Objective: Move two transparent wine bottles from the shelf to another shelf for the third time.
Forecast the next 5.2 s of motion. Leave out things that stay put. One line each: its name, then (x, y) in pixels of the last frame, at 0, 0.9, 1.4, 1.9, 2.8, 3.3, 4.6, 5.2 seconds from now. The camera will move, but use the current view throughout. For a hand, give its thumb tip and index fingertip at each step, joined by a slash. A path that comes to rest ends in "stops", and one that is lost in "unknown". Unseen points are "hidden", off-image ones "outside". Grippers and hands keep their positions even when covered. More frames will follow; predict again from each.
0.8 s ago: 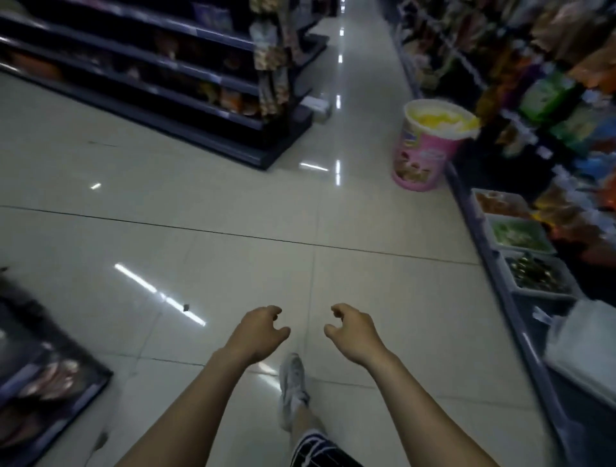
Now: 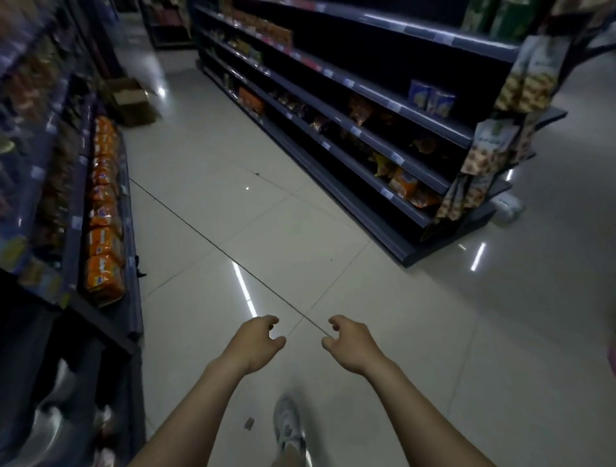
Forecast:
small clear liquor bottle with gold cap: hidden hidden outside outside outside outside outside (440, 120)
small clear liquor bottle with gold cap: hidden hidden outside outside outside outside outside (414, 121)
left hand: (284, 337)/(275, 318) (305, 122)/(300, 120) (302, 47)/(299, 43) outside outside outside (388, 3)/(393, 1) (421, 119)/(435, 117)
right hand: (323, 341)/(331, 322) (327, 122)/(331, 121) (317, 43)/(320, 40) outside outside outside (388, 4)/(386, 2) (412, 129)/(409, 121)

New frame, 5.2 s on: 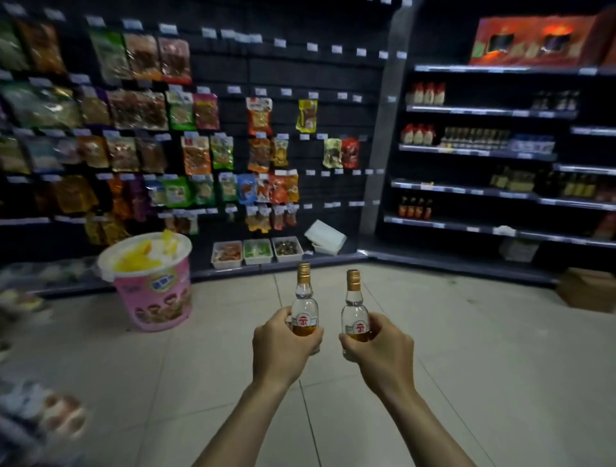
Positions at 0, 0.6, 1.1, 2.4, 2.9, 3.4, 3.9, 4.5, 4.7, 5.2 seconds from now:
small clear liquor bottle with gold cap: (304, 314) (389, 246) (431, 209) (491, 168) (495, 149) (501, 140) stops
small clear liquor bottle with gold cap: (355, 319) (417, 250) (451, 214) (503, 172) (506, 152) (511, 141) (506, 143) stops
left hand: (324, 329)/(309, 316) (399, 257)/(393, 251) (439, 217)/(435, 212) (495, 173)/(492, 170) (499, 153)/(496, 151) (506, 142)/(499, 142) (503, 144)/(497, 141) stops
right hand: (338, 339)/(351, 331) (407, 262)/(415, 257) (443, 223)/(448, 219) (496, 178)/(502, 174) (501, 155)/(505, 154) (505, 144)/(509, 142) stops

